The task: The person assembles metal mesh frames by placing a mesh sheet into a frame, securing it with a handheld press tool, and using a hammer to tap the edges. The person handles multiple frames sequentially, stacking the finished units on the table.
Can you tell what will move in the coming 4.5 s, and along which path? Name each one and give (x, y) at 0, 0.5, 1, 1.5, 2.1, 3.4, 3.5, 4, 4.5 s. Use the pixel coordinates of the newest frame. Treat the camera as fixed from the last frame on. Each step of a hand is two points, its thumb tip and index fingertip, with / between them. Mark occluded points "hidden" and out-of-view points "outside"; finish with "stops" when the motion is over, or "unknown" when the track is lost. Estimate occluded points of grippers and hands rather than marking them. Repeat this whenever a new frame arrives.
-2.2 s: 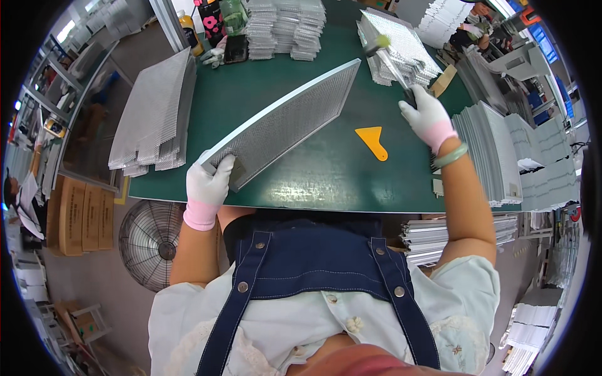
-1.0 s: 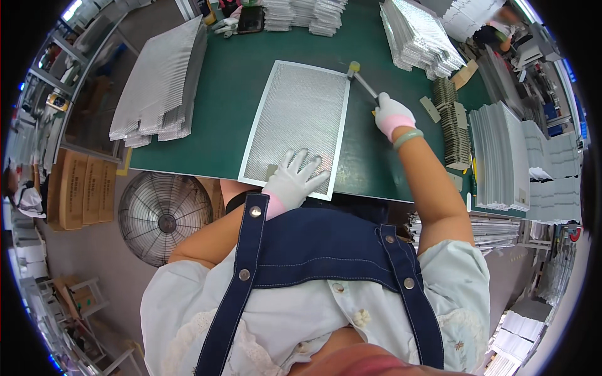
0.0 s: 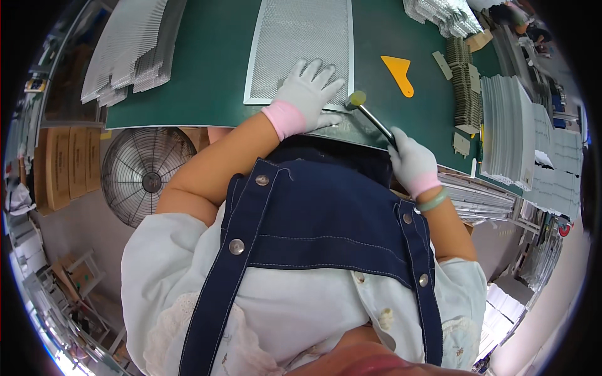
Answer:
framed metal mesh filter: (303, 42) (309, 45) (454, 70) (526, 130) stops
black-handled hammer: (381, 128) (403, 86) (403, 86) (403, 86) (403, 86) (403, 86) (403, 86) (422, 77) (410, 47)
notched metal mesh sheet: hidden hidden hidden hidden hidden (332, 63) (329, 66) (326, 74) (330, 73)
left hand: (337, 115)/(340, 78) (254, 61)/(239, 49) (381, 165)/(386, 135) (347, 142)/(359, 111) (85, 54)/(75, 47) (310, 85)/(316, 55) (303, 95)/(305, 64) (311, 102)/(315, 73) outside
right hand: (393, 145)/(397, 129) (346, 114)/(357, 105) (491, 147)/(485, 140) (537, 174)/(534, 170) (413, 140)/(424, 125) (344, 107)/(354, 78) (340, 105)/(347, 76) (415, 91)/(420, 77) (343, 68)/(357, 40)

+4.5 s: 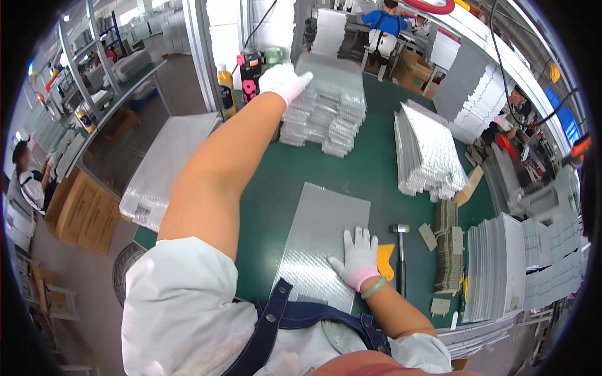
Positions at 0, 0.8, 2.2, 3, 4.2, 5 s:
notched metal mesh sheet: (329, 77) (328, 78) (337, 37) (341, 262) (326, 251) (323, 255)
left hand: (308, 79)/(290, 76) (308, 80)/(302, 86) (301, 46)/(300, 32) (301, 267)/(286, 243) (290, 277)/(280, 264) (290, 273)/(295, 252)
right hand: (334, 257)/(350, 230) (363, 99)/(363, 107) (378, 76)/(382, 73) (366, 274)/(383, 265) (345, 278)/(370, 265) (344, 277)/(371, 263)

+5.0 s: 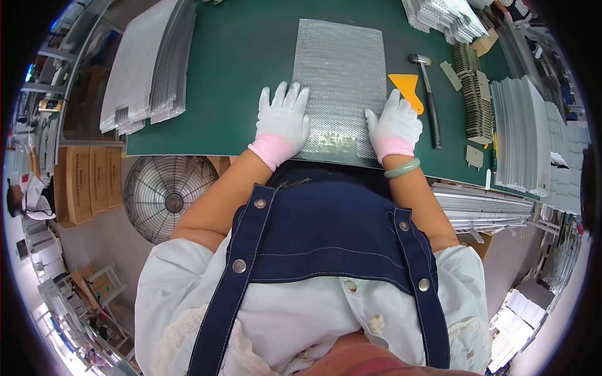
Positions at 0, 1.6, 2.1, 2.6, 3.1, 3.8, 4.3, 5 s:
notched metal mesh sheet: hidden (376, 60) (341, 84) (340, 88) (337, 86) (342, 80) (347, 100) (338, 106)
gray plastic latch: (474, 156) (474, 156) (474, 156) (474, 156) (474, 156) (474, 156) (471, 151) (336, 173)
left hand: (303, 114)/(305, 88) (329, 67)/(319, 50) (314, 109)/(285, 88) (312, 111)/(286, 94) (314, 112)/(304, 86) (319, 163)/(312, 137) (316, 181)/(299, 174) (307, 156)/(312, 154)
right hand: (367, 113)/(395, 96) (425, 83)/(444, 64) (366, 113)/(396, 99) (365, 114)/(390, 105) (364, 111)/(390, 94) (344, 168)/(359, 141) (459, 150)/(474, 155) (348, 170)/(342, 167)

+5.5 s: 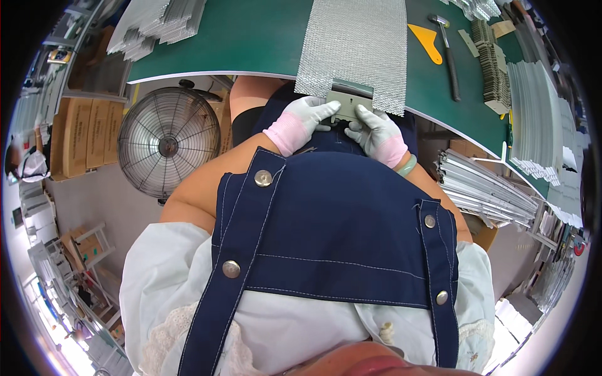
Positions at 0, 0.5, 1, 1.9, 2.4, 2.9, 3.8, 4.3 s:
gray plastic latch: (349, 105) (349, 103) (346, 94) (373, 95) (374, 97) (374, 102) (372, 108) (374, 99)
left hand: (336, 100)/(337, 108) (330, 94)/(332, 101) (351, 59)/(360, 36) (368, 77)/(374, 52) (376, 83)/(382, 52) (371, 81)/(383, 60) (362, 87)/(383, 66) (363, 84)/(382, 59)
right hand: (361, 105)/(353, 107) (383, 97)/(370, 95) (350, 102)/(330, 114) (381, 101)/(366, 104) (379, 95)/(364, 98) (380, 102)/(363, 104) (380, 112)/(365, 108) (381, 103)/(367, 100)

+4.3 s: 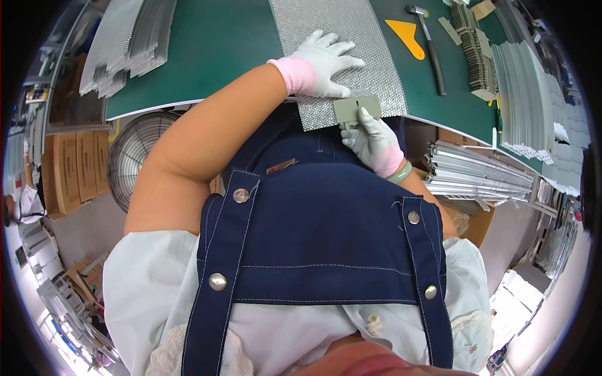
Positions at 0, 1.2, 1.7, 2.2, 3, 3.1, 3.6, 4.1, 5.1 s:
notched metal mesh sheet: (336, 47) (336, 45) (332, 32) (332, 32) (332, 32) (332, 32) (332, 32) (325, 53) (327, 57)
gray plastic latch: (357, 109) (348, 103) (343, 90) (343, 90) (343, 90) (343, 90) (343, 90) (333, 117) (334, 122)
bendable aluminum frame strip: hidden hidden (453, 192) (470, 190) (350, 183) (342, 175) (334, 150) (334, 165) (335, 166)
left hand: (343, 90)/(360, 61) (296, 10)/(290, 11) (304, 31)/(295, 5) (373, 118)/(394, 80) (296, 100)/(280, 89) (292, 131)/(282, 124) (287, 107)/(263, 106) (280, 121)/(283, 124) (283, 126)/(289, 123)
right hand: (364, 109)/(349, 107) (378, 56)/(386, 49) (454, 166)/(458, 180) (449, 174)/(437, 167) (396, 161)/(431, 114) (394, 146)/(417, 103) (383, 104)/(395, 81) (386, 124)/(386, 116) (383, 127)/(378, 122)

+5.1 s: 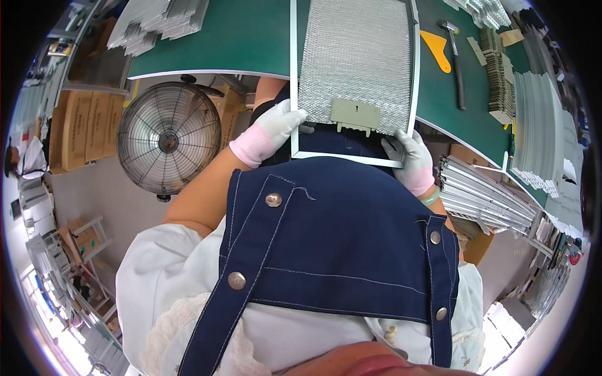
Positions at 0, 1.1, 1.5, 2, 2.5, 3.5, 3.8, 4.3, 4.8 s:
bendable aluminum frame strip: (348, 159) (346, 146) (347, 148) (347, 148) (345, 152) (346, 151) (347, 150) (350, 138) (347, 134)
left hand: (305, 111)/(310, 110) (306, 99)/(311, 96) (305, 101)/(310, 98) (304, 102)/(309, 97) (300, 101)/(304, 98) (307, 105)/(309, 102) (307, 116)/(317, 104) (305, 96)/(310, 94) (303, 101)/(308, 98)
right hand: (401, 129)/(396, 124) (406, 110)/(400, 106) (404, 115)/(398, 112) (399, 115)/(393, 118) (396, 127)/(392, 134) (404, 119)/(395, 123) (405, 120)/(397, 118) (404, 112)/(397, 108) (397, 114)/(391, 108)

